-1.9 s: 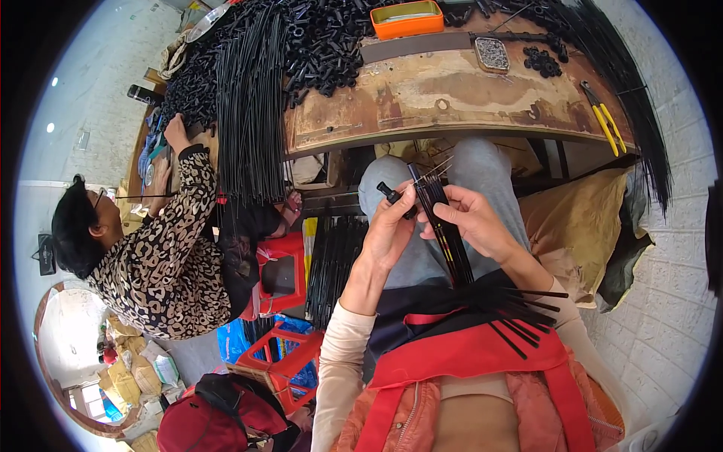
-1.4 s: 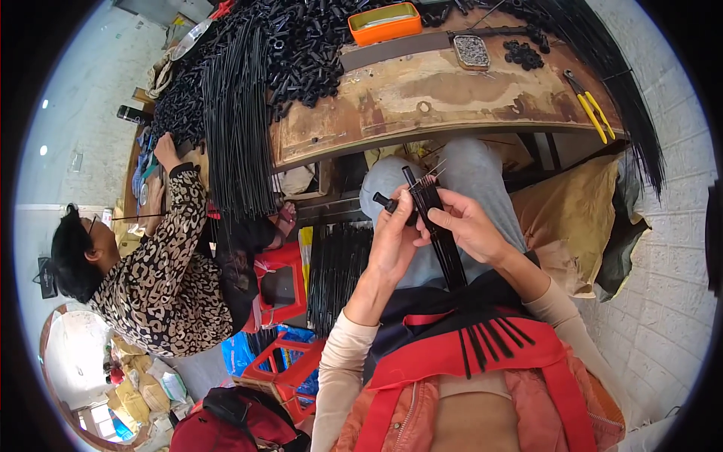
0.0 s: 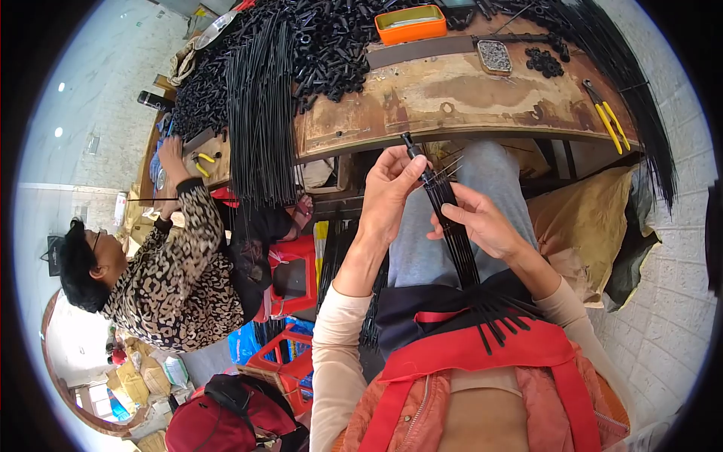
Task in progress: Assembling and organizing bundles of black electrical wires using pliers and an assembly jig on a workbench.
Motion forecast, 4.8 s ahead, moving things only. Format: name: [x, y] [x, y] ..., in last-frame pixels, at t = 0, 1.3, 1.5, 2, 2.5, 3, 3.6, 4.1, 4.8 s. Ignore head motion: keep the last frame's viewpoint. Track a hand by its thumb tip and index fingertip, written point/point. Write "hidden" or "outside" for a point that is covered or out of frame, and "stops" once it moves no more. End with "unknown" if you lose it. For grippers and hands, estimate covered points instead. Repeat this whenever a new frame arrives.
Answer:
bundle of thin black rods: [458, 243] [458, 240] [457, 243] [461, 243] [462, 244] [444, 229] [446, 217] [444, 220] [442, 212]
black plastic tube sleeve: [413, 151] [418, 157] [416, 159] [421, 159] [421, 162] [409, 162] [397, 145] [392, 152] [411, 123]
left hand: [416, 160]/[416, 149] [417, 176]/[405, 146] [424, 187]/[396, 147] [425, 186]/[414, 149] [428, 193]/[422, 152] [415, 197]/[417, 175] [404, 176]/[409, 156] [404, 172]/[411, 158] [435, 167]/[421, 158]
right hand: [445, 208]/[431, 199] [446, 202]/[431, 193] [445, 203]/[430, 194] [451, 205]/[433, 199] [450, 210]/[431, 202] [445, 208]/[435, 193] [438, 193]/[430, 187] [437, 195]/[430, 192] [437, 180]/[434, 174]

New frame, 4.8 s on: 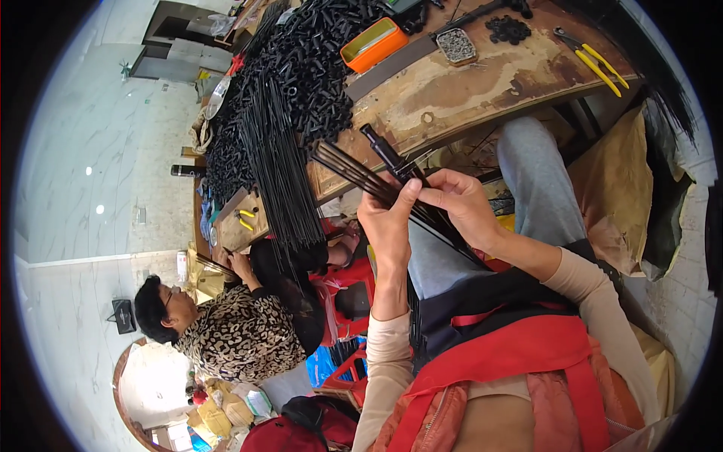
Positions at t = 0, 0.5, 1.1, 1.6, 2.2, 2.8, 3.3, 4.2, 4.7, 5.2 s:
bundle of thin black rods: [435, 220] [435, 225] [436, 228] [436, 233] [437, 233] [441, 239] [450, 235] [462, 209] [447, 244] [452, 245]
black plastic tube sleeve: [383, 149] [389, 157] [388, 164] [380, 172] [381, 170] [387, 176] [398, 173] [439, 152] [423, 200] [429, 196]
yellow-handled pliers: [590, 59] [590, 59] [590, 59] [590, 59] [590, 59] [590, 59] [590, 59] [587, 49] [531, 177] [503, 214]
left hand: [415, 182]/[402, 177] [415, 187]/[410, 173] [418, 188]/[411, 180] [421, 186]/[411, 181] [421, 189]/[414, 181] [421, 196]/[420, 188] [434, 194]/[432, 189] [469, 187]/[478, 190] [459, 231]/[460, 212] [461, 225]/[467, 194]
right hand: [422, 192]/[420, 187] [426, 195]/[422, 188] [427, 201]/[425, 195] [423, 205]/[420, 198] [424, 200]/[421, 189] [431, 204]/[417, 203] [442, 203]/[425, 198] [592, 63]/[599, 48] [528, 191]/[517, 187] [529, 220]/[488, 196]

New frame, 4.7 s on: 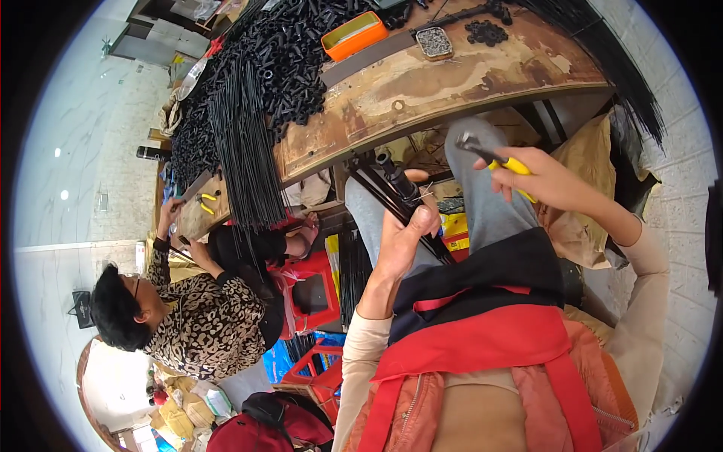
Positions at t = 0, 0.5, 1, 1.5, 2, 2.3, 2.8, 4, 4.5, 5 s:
black plastic tube sleeve: [394, 175] [400, 172] [417, 193] [407, 170] [401, 171] [410, 174] [404, 176] [399, 171] [398, 166] [400, 164]
yellow-handled pliers: [499, 162] [469, 198] [489, 228] [479, 201] [468, 184] [471, 212] [470, 214] [463, 181] stops
left hand: [428, 205]/[429, 189] [430, 200]/[437, 174] [447, 221]/[455, 194] [435, 202]/[444, 174] [432, 204]/[444, 175] [433, 205]/[446, 180] [426, 209]/[429, 209] [425, 196]/[428, 202] [430, 198]/[427, 196] [434, 192]/[428, 162]
right hand: [496, 173]/[485, 170] [496, 202]/[458, 175] [495, 217]/[480, 184] [505, 232]/[503, 197] [495, 213]/[498, 185] [477, 209]/[494, 237] [475, 206]/[494, 247] [503, 179]/[457, 152] [493, 188]/[477, 154] [497, 193]/[479, 156]

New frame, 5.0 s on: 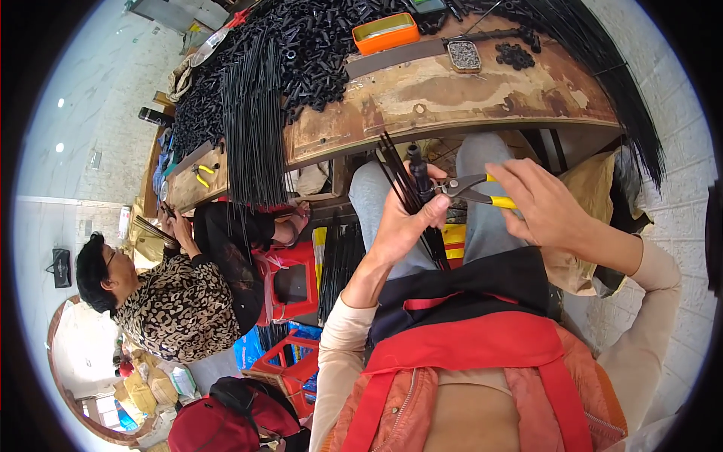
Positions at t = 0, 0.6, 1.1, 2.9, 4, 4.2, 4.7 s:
bundle of thin black rods: [423, 215] [419, 217] [419, 219] [423, 200] [423, 232] [422, 236] [418, 228]
yellow-handled pliers: [483, 190] [484, 205] [486, 221] [475, 32] [469, 176] [466, 179] [486, 217]
left hand: [449, 199]/[444, 170] [445, 203]/[451, 183] [447, 217]/[456, 195] [439, 175]/[443, 167] [409, 204]/[442, 173] [410, 204]/[439, 172] [402, 190]/[445, 185]
right hand: [506, 210]/[498, 172] [503, 221]/[496, 190] [495, 232]/[499, 227] [463, 44]/[468, 49] [444, 196]/[431, 190] [440, 201]/[432, 192] [488, 229]/[485, 223]

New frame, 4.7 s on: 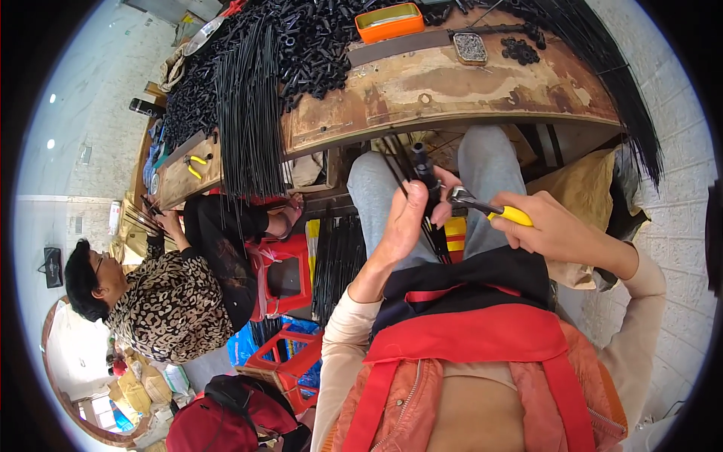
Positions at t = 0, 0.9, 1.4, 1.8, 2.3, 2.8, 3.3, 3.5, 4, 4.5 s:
bundle of thin black rods: [427, 220] [431, 218] [394, 190] [360, 177] [512, 180] [449, 208] [443, 207] [448, 207] [464, 214] [469, 190]
black plastic tube sleeve: [423, 163] [431, 173] [357, 144] [217, 209] hidden hidden hidden hidden hidden hidden
yellow-handled pliers: [497, 210] [499, 211] [473, 125] [496, 93] stops
left hand: [412, 180]/[454, 177] [422, 195]/[457, 197] [344, 145]/[379, 136] [216, 206]/[234, 180] [412, 186]/[441, 186] [440, 197]/[438, 174] [442, 201]/[435, 197] [443, 200]/[436, 194] [457, 216]/[459, 202] [467, 189]/[460, 181]
right hand: [498, 222]/[493, 216] [502, 225]/[511, 230] [477, 140]/[484, 125] [472, 257]/[461, 237] [598, 180]/[602, 152] [451, 200]/[445, 182] [444, 207]/[453, 193] [453, 206]/[461, 190] [475, 207]/[481, 190] [517, 66]/[514, 51]

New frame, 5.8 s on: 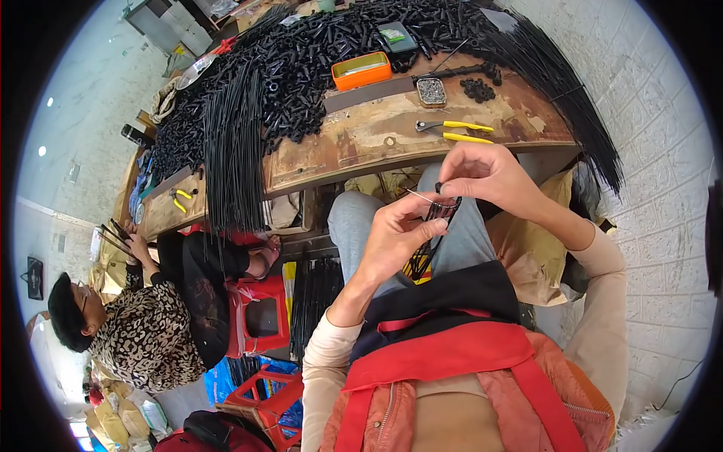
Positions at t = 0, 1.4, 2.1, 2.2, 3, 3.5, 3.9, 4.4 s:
bundle of thin black rods: [433, 232] [439, 231] [427, 232] [414, 220] [380, 228] [385, 227] stops
small black plastic ring cap: [442, 188] [459, 188] [425, 187] [391, 179] [349, 179] [357, 178] stops
left hand: [440, 226]/[445, 200] [443, 212]/[445, 199] [427, 200]/[416, 192] [405, 196]/[389, 180] [369, 186]/[354, 169] [378, 184]/[369, 168] [355, 187]/[364, 167] [366, 187]/[360, 170]
right hand: [450, 185]/[440, 181] [461, 205]/[467, 185] [429, 196]/[426, 171] [412, 193]/[411, 154] [375, 219]/[375, 215] [383, 225]/[383, 222] [383, 225]/[382, 222] [381, 232]/[384, 228]

